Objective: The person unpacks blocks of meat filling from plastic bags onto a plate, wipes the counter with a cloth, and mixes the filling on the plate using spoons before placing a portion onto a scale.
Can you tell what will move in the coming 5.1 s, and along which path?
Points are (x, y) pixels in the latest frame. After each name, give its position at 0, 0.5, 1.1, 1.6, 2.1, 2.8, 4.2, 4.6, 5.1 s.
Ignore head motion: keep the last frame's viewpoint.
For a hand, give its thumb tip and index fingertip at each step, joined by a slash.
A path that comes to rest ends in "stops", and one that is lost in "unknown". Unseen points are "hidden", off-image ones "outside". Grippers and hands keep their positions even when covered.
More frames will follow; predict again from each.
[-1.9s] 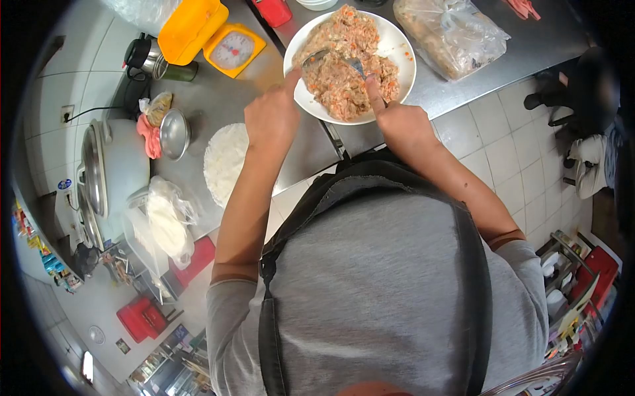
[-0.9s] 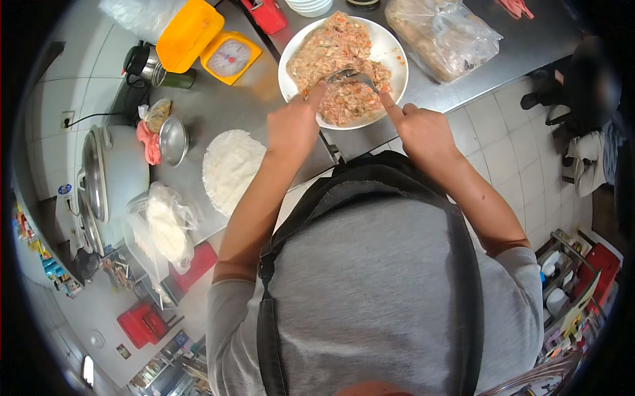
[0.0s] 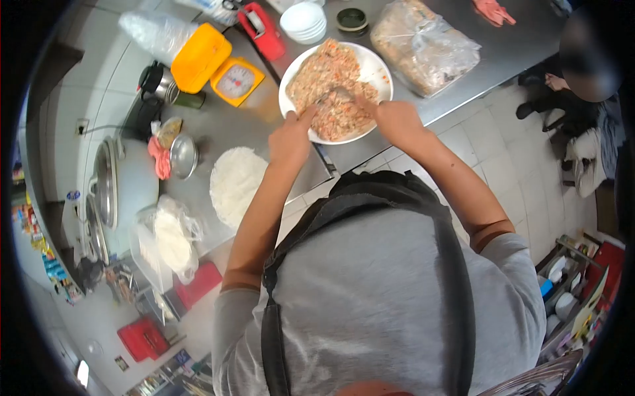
metal spoon: (317, 103) (311, 117) (311, 117) (311, 117) (311, 117) (311, 117) hidden hidden hidden
metal fork: (353, 99) (366, 100) (366, 100) (366, 100) (366, 100) (366, 100) hidden hidden hidden
knotted translucent plastic bag: (427, 49) (421, 44) (412, 45) (415, 46) (425, 47) (420, 43) hidden hidden hidden
clear zip bag with blue seal: hidden hidden (428, 66) (418, 76) (440, 75) (447, 51) hidden hidden hidden
block of meat filling: hidden hidden (428, 66) (418, 76) (440, 75) (446, 51) hidden hidden hidden
zip bag of meat filling: hidden (402, 28) (409, 20) (417, 23) (428, 22) (415, 18) hidden hidden hidden
left hand: (303, 127)/(311, 111) (267, 175)/(265, 160) (447, 75)/(461, 41) (434, 78)/(440, 54) (448, 76)/(450, 70) (428, 81)/(431, 71) (490, 303)/(487, 303) (528, 298)/(530, 307) (490, 395)/outside
right hand: (380, 113)/(359, 91) (421, 44)/(421, 24) (455, 46)/(444, 31) (464, 61)/(444, 48) (478, 73)/(456, 54) (488, 25)/(480, 27) (500, 105)/(490, 59) (419, 338)/(400, 347) (424, 377)/(416, 383)

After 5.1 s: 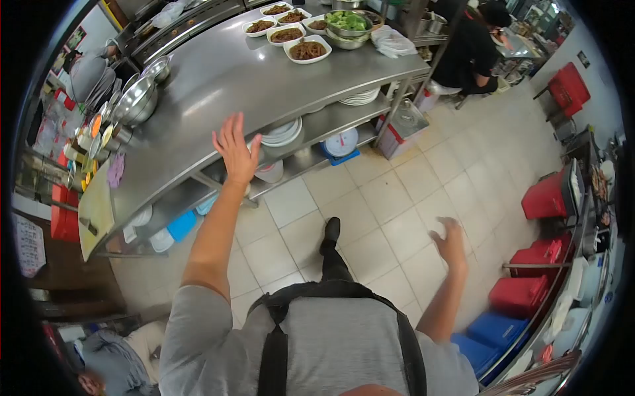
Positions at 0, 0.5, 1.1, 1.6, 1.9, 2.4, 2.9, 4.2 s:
large white plate: (359, 96) hidden hidden hidden (371, 132) (417, 273) outside outside
left hand: (260, 133)/(242, 111) (249, 112)/(233, 101) (250, 115)/(238, 105) (252, 115)/(243, 105) (254, 114)/(244, 104) (258, 111)/(248, 100) (309, 152)/(304, 142) outside
right hand: (432, 231)/(439, 216) (371, 90)/(371, 88) (382, 92)/(382, 92) (383, 97)/(384, 97) (386, 149)/(394, 142) (431, 297)/(450, 282) outside outside

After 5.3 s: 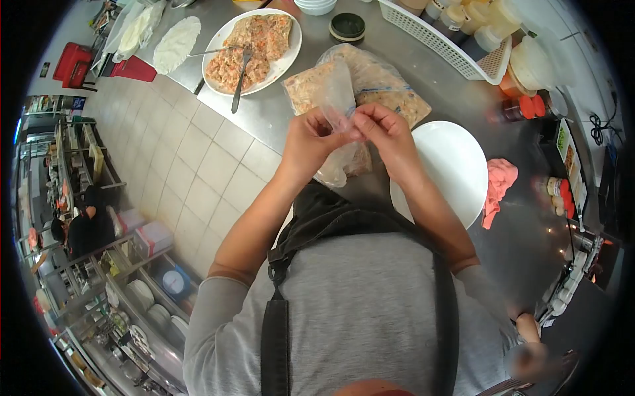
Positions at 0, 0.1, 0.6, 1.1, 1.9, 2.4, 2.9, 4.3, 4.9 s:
clear zip bag with blue seal: (335, 109) (336, 109) (346, 119) (345, 120) (342, 98) (359, 83) (363, 95) (487, 179) (471, 194)
block of meat filling: (322, 109) (323, 106) (328, 105) (337, 118) (332, 121) (353, 102) (357, 107) (503, 142) (475, 128)
left hand: (359, 128)/(348, 121) (356, 132)/(347, 126) (348, 126)/(336, 122) (307, 96)/(309, 101) (300, 73)/(309, 68) (331, 66)/(330, 47) (337, 86)/(336, 71) (344, 118)/(351, 83) (302, 107)/(327, 76)
right hand: (351, 117)/(351, 117) (348, 121)/(350, 121) (358, 114)/(358, 117) (380, 98)/(377, 99) (367, 68)/(363, 58) (391, 65)/(386, 41) (389, 35)/(382, 25) (545, 172)/(523, 100) (511, 151)/(510, 128)

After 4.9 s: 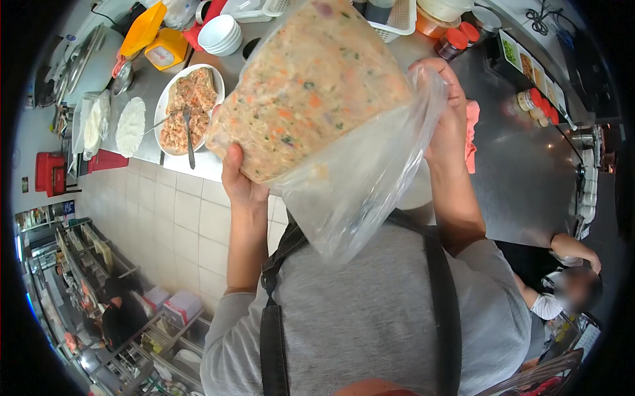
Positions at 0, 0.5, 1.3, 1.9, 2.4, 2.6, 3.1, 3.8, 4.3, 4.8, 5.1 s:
clear zip bag with blue seal: (347, 148) (321, 131) (337, 144) (354, 144) (362, 168) (359, 151) (394, 122) (406, 128) (403, 133) (405, 162) (405, 150)
block of meat filling: (313, 89) (266, 85) (299, 126) (331, 150) (361, 170) (359, 160) (404, 154) (401, 168) (396, 173) (401, 172) (408, 175)
large white plate: (417, 183) (417, 183) (417, 183) (417, 183) (417, 183) (417, 183) (399, 151) (394, 156) stops
left hand: (223, 144)/(239, 108) (206, 145)/(213, 112) (244, 167)/(216, 122) (306, 162)/(288, 124) (360, 143)/(363, 111) (368, 119)/(374, 94) (390, 121)/(399, 101) (409, 128)/(420, 115) (394, 133)/(419, 116) (397, 149)/(419, 141) (392, 144)/(407, 135)
right hand: (424, 84)/(411, 63) (416, 86)/(375, 81) (416, 90)/(399, 91) (395, 59)/(387, 72) (320, 80)/(330, 92) (343, 92)/(335, 85) (437, 164)/(452, 144) (406, 164)/(414, 119) (398, 156)/(407, 118) (405, 159)/(418, 132) (426, 161)/(431, 159)

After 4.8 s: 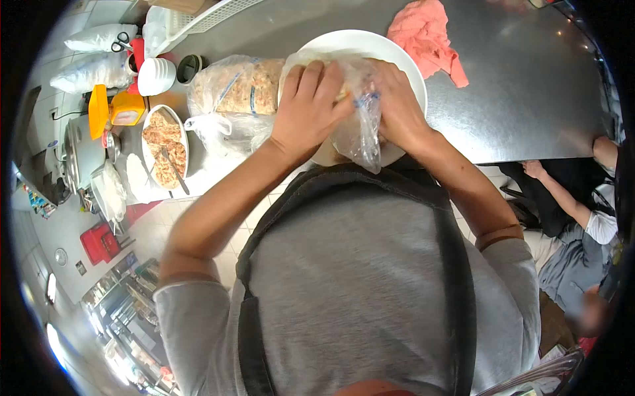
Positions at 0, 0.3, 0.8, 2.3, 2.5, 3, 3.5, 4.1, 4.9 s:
clear zip bag with blue seal: (355, 109) (345, 97) (360, 87) (359, 119) (436, 109) (434, 162) (381, 130) (406, 90) (418, 95)
left hand: (335, 100)/(354, 81) (316, 101)/(321, 86) (323, 91)/(324, 79) outside (542, 164)/(423, 116) (481, 355)/(500, 365) (444, 328)/(459, 339) (259, 170)/(235, 143) (291, 128)/(285, 125)
right hand: (363, 102)/(358, 67) (388, 95)/(393, 90) (375, 42)/(378, 50) (549, 170)/(487, 139) (406, 80)/(400, 63) (395, 10)/(368, 31) (364, 62)/(312, 73) (428, 0)/(354, 12) (446, 9)/(365, 14)

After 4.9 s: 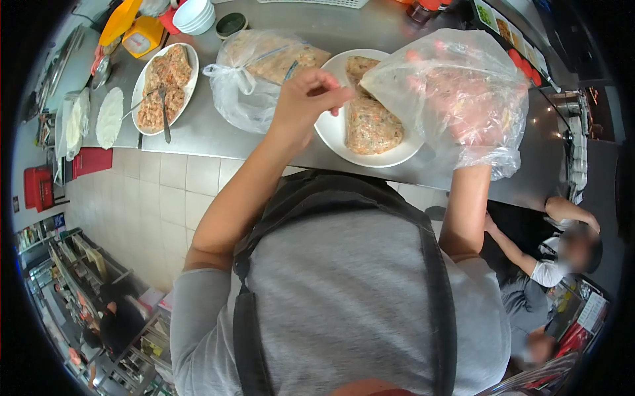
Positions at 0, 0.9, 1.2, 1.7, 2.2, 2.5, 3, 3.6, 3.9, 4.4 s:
knotted translucent plastic bag: (250, 82) (250, 82) (250, 82) (250, 82) (250, 82) (250, 82) (250, 82) (250, 82) (250, 82) (231, 81)
clear zip bag with blue seal: (458, 99) (457, 94) (453, 91) (456, 87) (477, 98) (497, 105) (451, 34) (248, 85) (259, 74) (246, 86)
zip bag of meat filling: (284, 59) (284, 59) (284, 59) (284, 59) (284, 59) (284, 59) (284, 59) (284, 59) (284, 59) (262, 63)
left hand: (350, 94)/(344, 90) (436, 95)/(444, 75) (427, 99)/(439, 86) (406, 83)/(410, 65) (364, 63)/(364, 55) (361, 112)/(364, 109) (335, 101)/(334, 91) (220, 82)/(218, 66) (238, 88)/(247, 79) (266, 91)/(250, 85)
right hand: (490, 59)/(451, 42) (458, 56)/(425, 42) (472, 55)/(410, 36) (509, 67)/(426, 21) (547, 104)/(484, 42) (577, 133)/(536, 64) outside (232, 102)/(226, 77) (283, 93)/(272, 87) (274, 77)/(267, 41)

